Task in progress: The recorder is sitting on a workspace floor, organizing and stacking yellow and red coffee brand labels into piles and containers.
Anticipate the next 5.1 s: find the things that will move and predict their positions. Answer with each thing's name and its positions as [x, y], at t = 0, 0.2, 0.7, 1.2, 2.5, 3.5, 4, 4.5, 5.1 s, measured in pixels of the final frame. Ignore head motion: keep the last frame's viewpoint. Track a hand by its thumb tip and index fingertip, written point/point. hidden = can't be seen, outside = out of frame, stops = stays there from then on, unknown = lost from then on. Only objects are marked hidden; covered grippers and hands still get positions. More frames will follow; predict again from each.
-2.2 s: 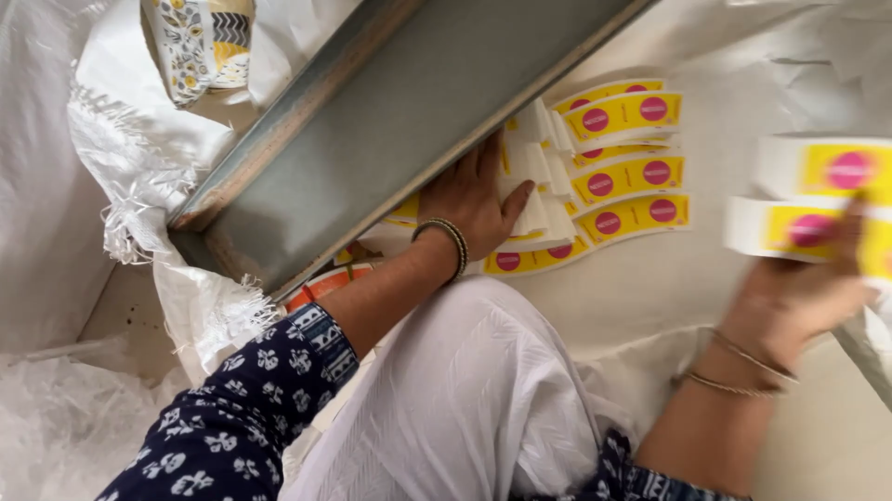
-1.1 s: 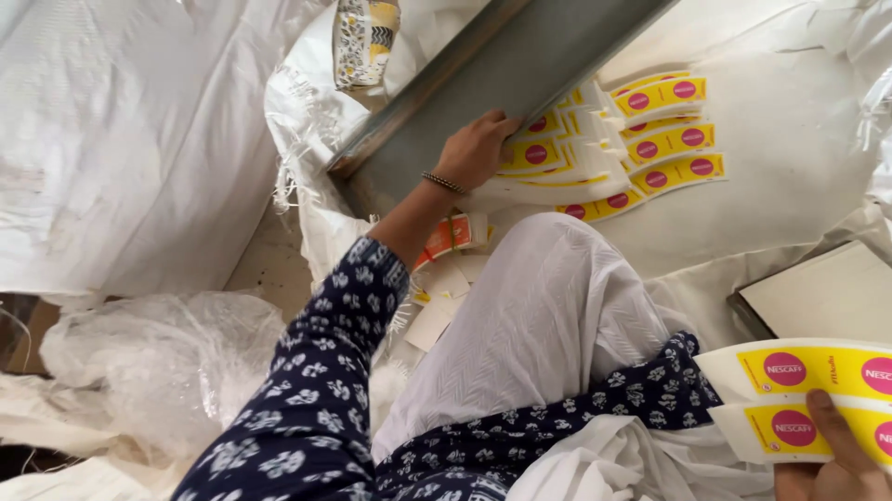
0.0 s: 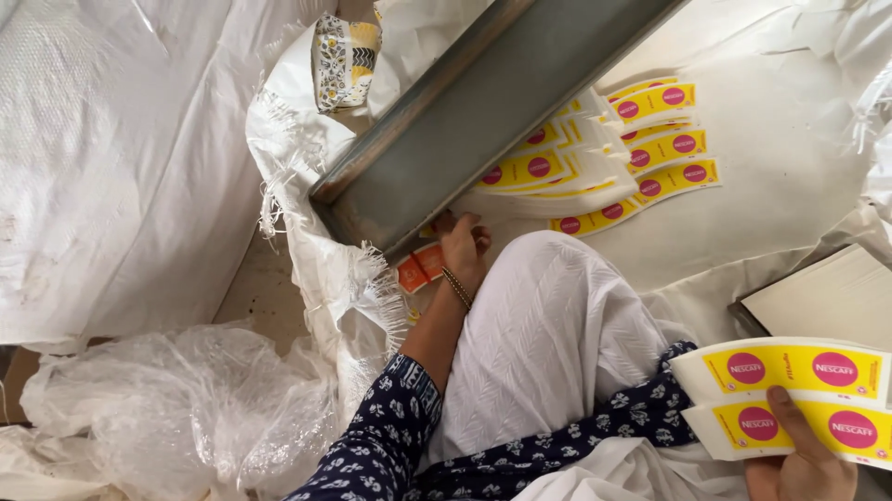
thick stack of yellow Nescafe labels: [792, 399] [795, 407] [764, 418] [805, 450] [574, 391] [580, 377] [553, 370] [549, 365] [549, 345]
left hand: [475, 216]/[459, 206] [487, 221]/[469, 200] [609, 318]/[619, 297] [786, 450]/[762, 408] [546, 397]/[578, 337] [586, 338]/[575, 294] [556, 314]/[549, 284] [514, 365]/[529, 315] [444, 328]/[491, 275]
right hand: [773, 395]/[803, 373] [774, 403]/[808, 376] [742, 434]/[789, 394] [789, 439]/[815, 440] [571, 436]/[698, 368] [556, 395]/[590, 348] [558, 399]/[596, 333] [533, 382]/[577, 358] [520, 359]/[570, 332]

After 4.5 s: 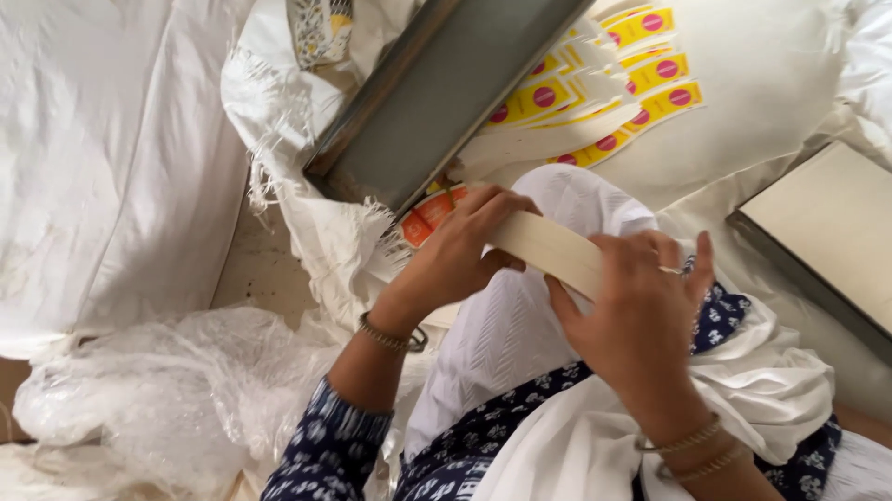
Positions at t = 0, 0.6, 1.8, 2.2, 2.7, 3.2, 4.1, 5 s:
thick stack of yellow Nescafe labels: [560, 255] [555, 239] [575, 250] [574, 256] [585, 244] outside outside outside
left hand: [525, 264]/[534, 210] [453, 236]/[487, 185] [539, 261]/[550, 191] [538, 274]/[545, 222] [557, 261]/[565, 213] outside outside outside
right hand: [547, 274]/[587, 240] [528, 259]/[575, 222] [571, 281]/[610, 238] [589, 286]/[620, 240] [584, 269]/[616, 219] outside outside outside

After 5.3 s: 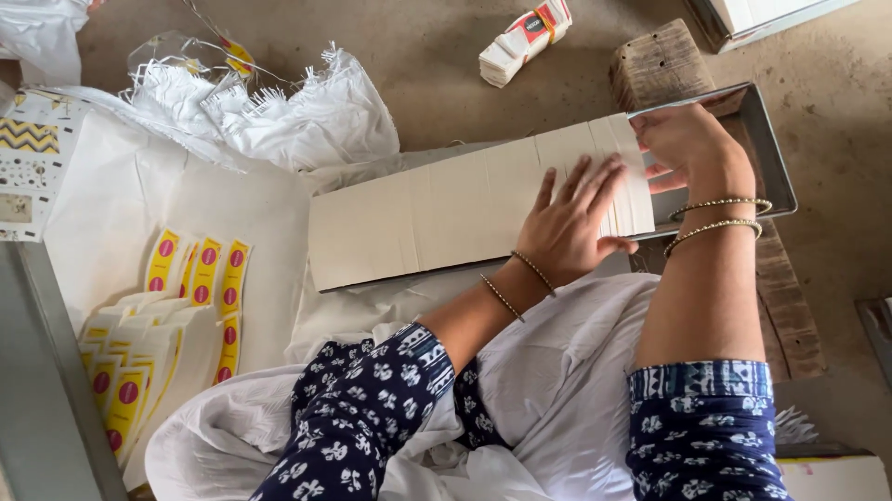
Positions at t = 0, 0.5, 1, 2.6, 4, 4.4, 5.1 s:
thick stack of yellow Nescafe labels: [634, 174] [617, 173] [603, 170] hidden hidden hidden hidden
thin stack of yellow Nescafe labels: hidden hidden hidden [144, 266] [130, 264] [121, 269] [146, 273]
left hand: [638, 243]/[614, 159] [629, 195]/[594, 124] [616, 200]/[593, 123] [175, 276]/[121, 259] [175, 268]/[117, 259] [149, 260]/[100, 257] [176, 269]/[119, 265]
right hand: [633, 127]/[626, 128] [625, 157]/[614, 129] [630, 162]/[604, 117] [488, 224]/[478, 181] [310, 282]/[294, 253] [146, 267]/[144, 252] [162, 254]/[147, 236]

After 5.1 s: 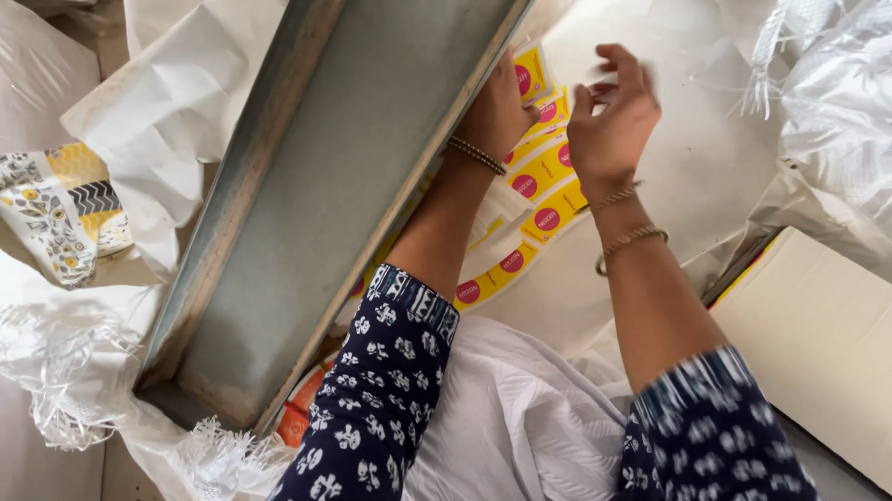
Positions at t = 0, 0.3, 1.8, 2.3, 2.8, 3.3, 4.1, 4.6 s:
thin stack of yellow Nescafe labels: [519, 81] [539, 76] outside outside outside outside outside outside
left hand: [542, 109]/[513, 44] [546, 104]/[520, 20] outside outside outside outside outside outside
right hand: [581, 100]/[595, 64] [524, 127]/[523, 100] outside outside outside outside outside outside

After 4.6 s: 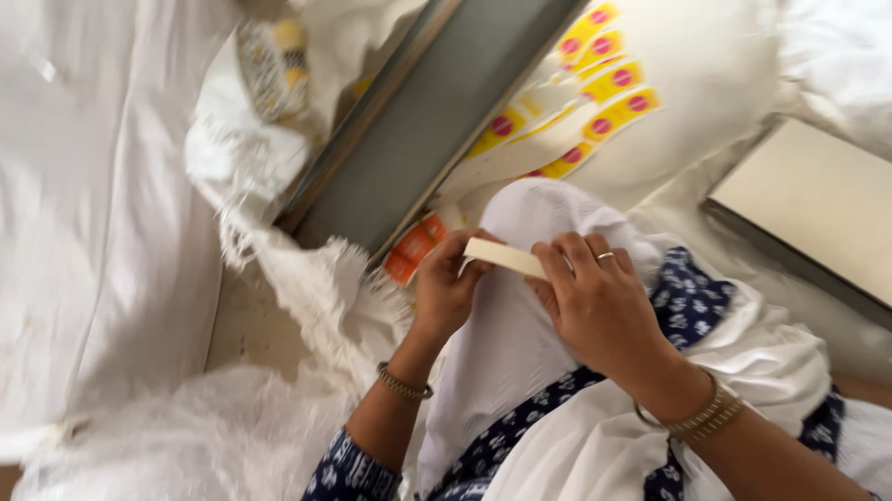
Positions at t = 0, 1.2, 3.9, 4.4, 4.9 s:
empty grey metal tray: [432, 97] [432, 97] [432, 97] [432, 97] [446, 85]
thin stack of yellow Nescafe labels: [523, 262] outside hidden hidden hidden
left hand: [494, 259]/[495, 235] [763, 269]/[779, 247] [589, 20]/outside outside [553, 38]/outside
right hand: [533, 274]/[546, 244] outside unknown

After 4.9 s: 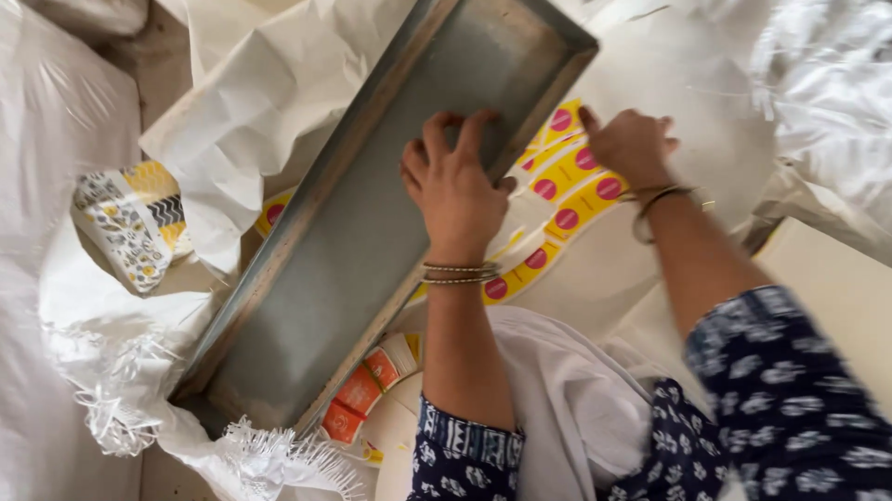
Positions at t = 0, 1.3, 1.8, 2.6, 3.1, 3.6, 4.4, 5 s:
empty grey metal tray: [390, 216] [395, 242] [390, 239] [357, 215] [324, 171] [299, 136] [249, 90] [447, 73]
small bunch of yellow Nescafe labels: [551, 139] [570, 186] [593, 182] [566, 135] [566, 135] [566, 135] [566, 135] hidden
left hand: [508, 187]/[491, 116] [523, 206]/[519, 137] [537, 189]/[525, 132] [462, 143]/[453, 115] unknown
right hand: [580, 114]/[618, 136] [552, 171]/[561, 162] [583, 158]/[592, 150] [530, 178]/[527, 160] [467, 273]/[455, 195] [476, 265]/[463, 212] [476, 268]/[458, 220] [457, 222]/[426, 187]

